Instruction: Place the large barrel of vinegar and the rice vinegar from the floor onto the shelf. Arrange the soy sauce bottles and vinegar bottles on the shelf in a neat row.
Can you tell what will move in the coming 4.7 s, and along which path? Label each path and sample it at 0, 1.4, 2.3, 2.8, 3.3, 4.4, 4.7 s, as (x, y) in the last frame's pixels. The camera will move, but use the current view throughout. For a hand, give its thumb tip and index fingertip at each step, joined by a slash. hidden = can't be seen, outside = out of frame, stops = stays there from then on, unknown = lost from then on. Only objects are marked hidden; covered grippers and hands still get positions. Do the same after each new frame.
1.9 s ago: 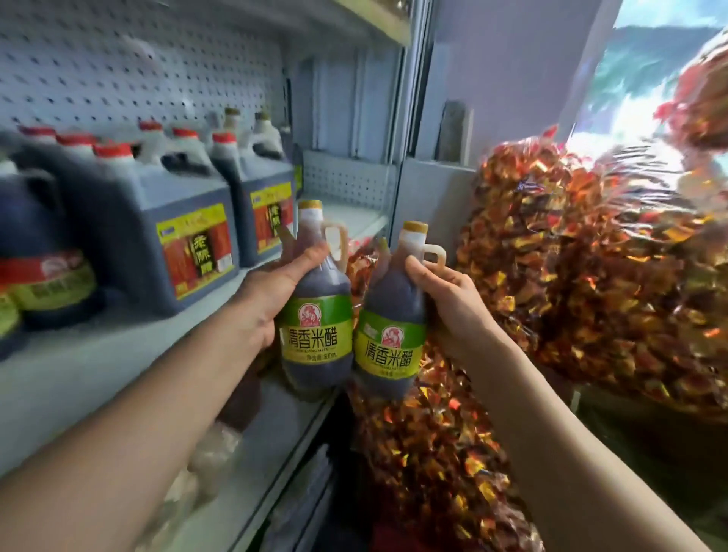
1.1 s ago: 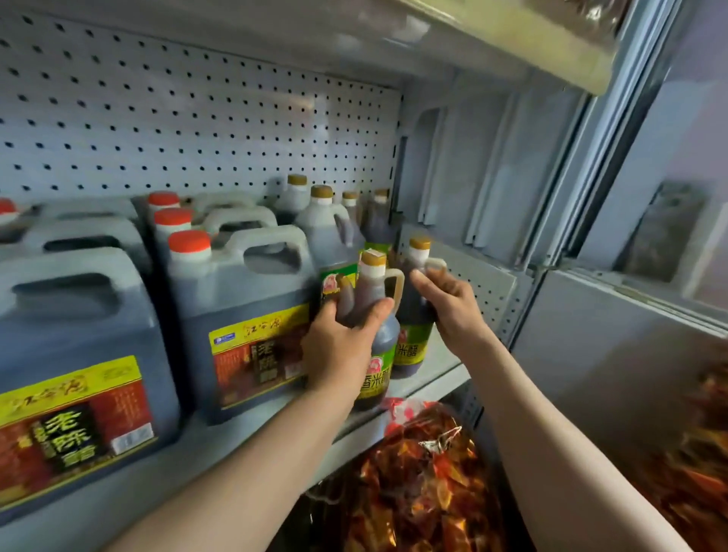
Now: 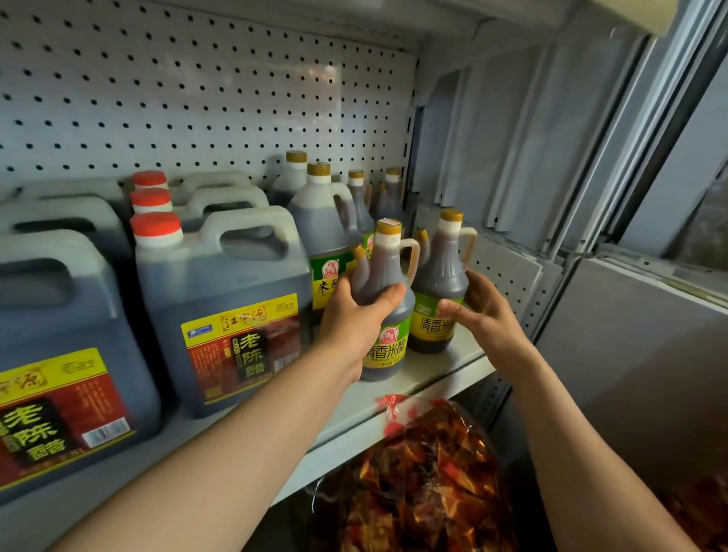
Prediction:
small rice vinegar bottle with green and yellow label: (382, 310) (403, 271) (383, 253) (384, 254) (380, 247) stops
small rice vinegar bottle with green and yellow label: (438, 288) (445, 265) (419, 245) stops
left hand: (402, 282)/(368, 269) (425, 263)/(400, 176) (399, 251)/(379, 181) (401, 248)/(382, 173) (355, 209)/(306, 110) (157, 270)/(65, 108) outside
right hand: (440, 309)/(451, 275) (447, 294)/(463, 268) (421, 268)/(431, 251) (418, 264)/(424, 247) (395, 248)/(399, 245) (254, 289)/(284, 224) (99, 281)/(123, 198)

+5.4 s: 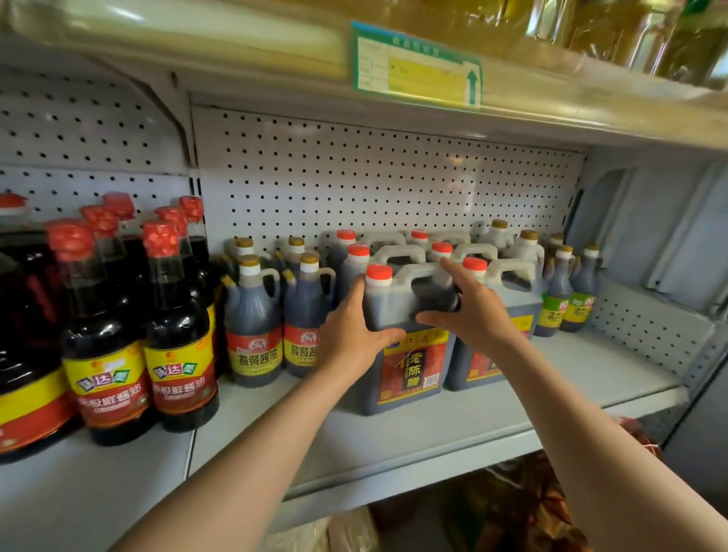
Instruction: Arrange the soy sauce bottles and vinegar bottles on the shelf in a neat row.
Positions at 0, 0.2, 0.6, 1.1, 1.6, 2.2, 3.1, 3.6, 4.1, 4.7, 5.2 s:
slim soy sauce bottle with red cap: (102, 347) (102, 347) (102, 347) (102, 347) (102, 347) (112, 339) (114, 340) (113, 339) (116, 341) (100, 352) (100, 352)
slim soy sauce bottle with red cap: (177, 338) (177, 338) (177, 338) (177, 338) (177, 338) (182, 332) (183, 333) (190, 330) (192, 331) (186, 326) (186, 326)
large soy sauce bottle with red cap and handle: (20, 353) (20, 353) (20, 353) (20, 353) (20, 353) (20, 353) (20, 353) (20, 353) (20, 353) (18, 336) (20, 336)
left hand: (403, 329)/(362, 270) (399, 331)/(361, 269) (400, 329)/(359, 268) (321, 340)/(273, 294) (117, 383)/(84, 365) (141, 408)/(114, 352) (144, 398)/(126, 356) (148, 399)/(129, 357) (151, 399)/(124, 355) outside outside
right hand: (419, 317)/(443, 257) (418, 321)/(443, 257) (416, 320)/(440, 260) (363, 266)/(383, 228) (199, 367)/(219, 331) (161, 372)/(179, 337) (166, 367)/(179, 339) (172, 368)/(187, 338) (167, 390)/(194, 345) outside/(29, 303) outside

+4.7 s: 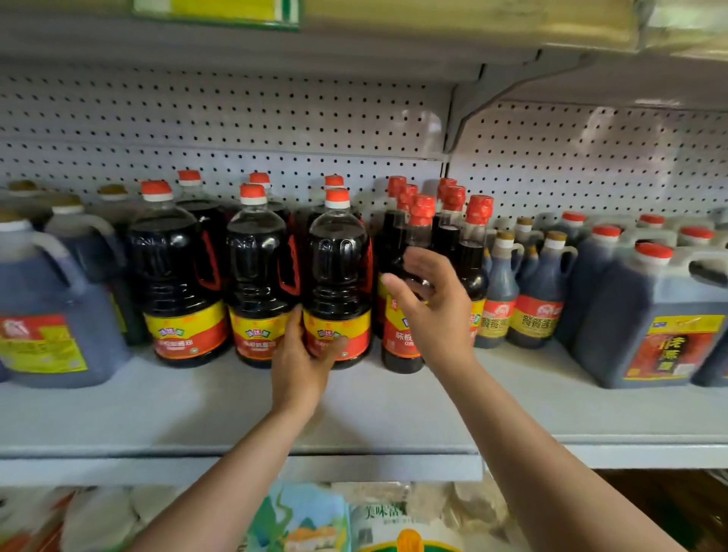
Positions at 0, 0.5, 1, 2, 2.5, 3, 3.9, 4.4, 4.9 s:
rounded soy sauce jug with gold cap: (45, 305) (45, 305) (45, 305) (45, 305) (45, 305) (45, 305) (45, 305) (53, 304) (78, 304)
left hand: (348, 335)/(301, 302) (341, 347)/(302, 308) (274, 319)/(219, 304) (291, 299)/(239, 274) (291, 303)/(235, 275) (190, 299)/(148, 256) (125, 320)/(104, 287) (34, 315)/outside (69, 314)/outside
right hand: (386, 278)/(407, 253) (320, 228)/(354, 211) (323, 228)/(357, 214) (327, 228)/(359, 208) (327, 228)/(362, 210) (151, 208)/(190, 176) (135, 213)/(171, 194) (11, 239)/(36, 216) (49, 235)/(67, 223)

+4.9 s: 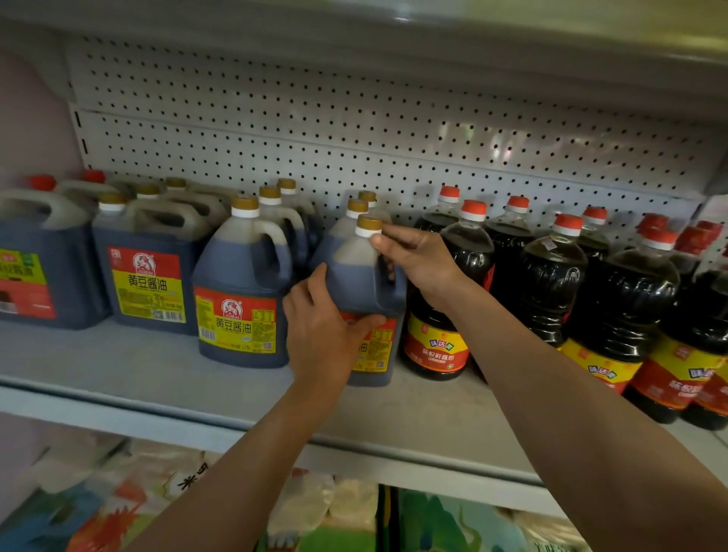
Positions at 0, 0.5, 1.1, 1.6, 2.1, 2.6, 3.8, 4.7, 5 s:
left hand: (381, 318)/(320, 270) (350, 225)/(338, 215) (350, 211)/(355, 221) (342, 175)/(342, 211) (358, 194)/(357, 243) (353, 193)/(375, 225) (340, 224)/(341, 233) (334, 285)/(306, 238) (220, 233)/(197, 212)
right hand: (375, 241)/(375, 229) (400, 167)/(392, 174) (380, 161)/(355, 197) (392, 147)/(373, 174) (381, 166)/(364, 194) (382, 171)/(376, 196) (394, 223)/(377, 233) (371, 286)/(411, 231) (282, 215)/(302, 186)

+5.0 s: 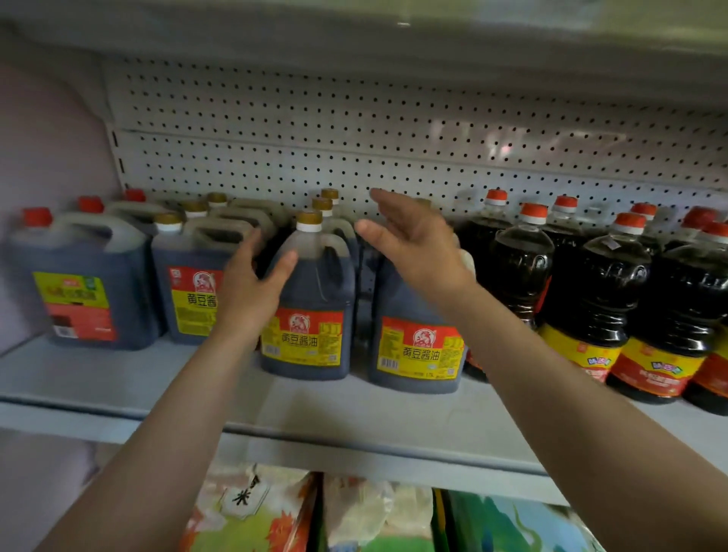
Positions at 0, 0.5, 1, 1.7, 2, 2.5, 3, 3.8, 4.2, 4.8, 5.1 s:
left hand: (291, 249)/(261, 228) (305, 266)/(287, 239) (309, 264)/(295, 241) (288, 211)/(304, 227) (286, 215)/(308, 231) (306, 203)/(312, 230) (309, 206)/(322, 231) (303, 242)/(299, 231) (325, 270)/(298, 244) stops
right hand: (359, 228)/(371, 198) (310, 234)/(314, 226) (321, 236)/(325, 236) (338, 183)/(330, 203) (348, 180)/(340, 201) (344, 169)/(338, 191) (348, 172)/(339, 197) (340, 219)/(338, 222) (322, 291)/(351, 239) (343, 311)/(358, 236) (341, 311)/(355, 235)

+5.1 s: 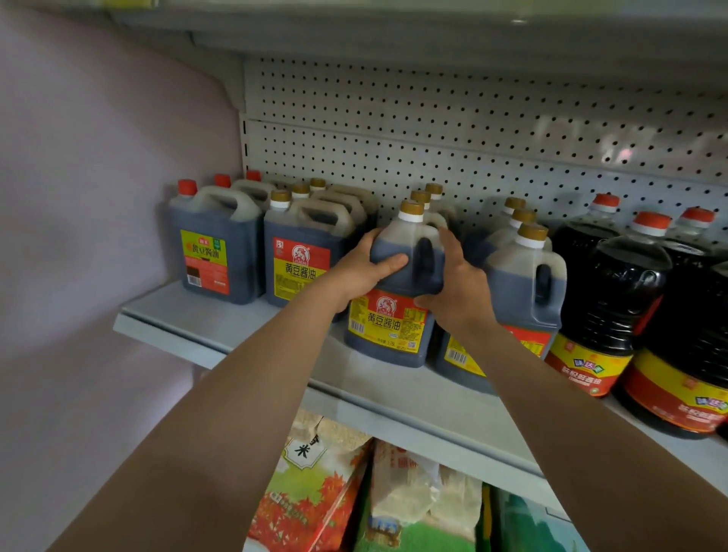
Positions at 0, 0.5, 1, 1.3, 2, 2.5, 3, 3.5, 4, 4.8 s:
square soy sauce jug with gold cap: (307, 253) (307, 253) (307, 253) (302, 257) (305, 262) stops
left hand: (407, 255)/(386, 229) (300, 230)/(292, 220) (280, 209)/(260, 186) (292, 191)/(279, 174) (300, 209)/(296, 214) (294, 175)/(278, 170) (288, 152)/(294, 177) (289, 160)/(296, 179) stops
right hand: (418, 298)/(442, 228) (420, 302)/(443, 231) (348, 211)/(379, 192) (314, 194)/(332, 191) (323, 204)/(336, 219) (341, 165)/(350, 181) (338, 201)/(356, 205) (344, 190)/(373, 204) (346, 172)/(366, 182) (354, 192)/(361, 191)

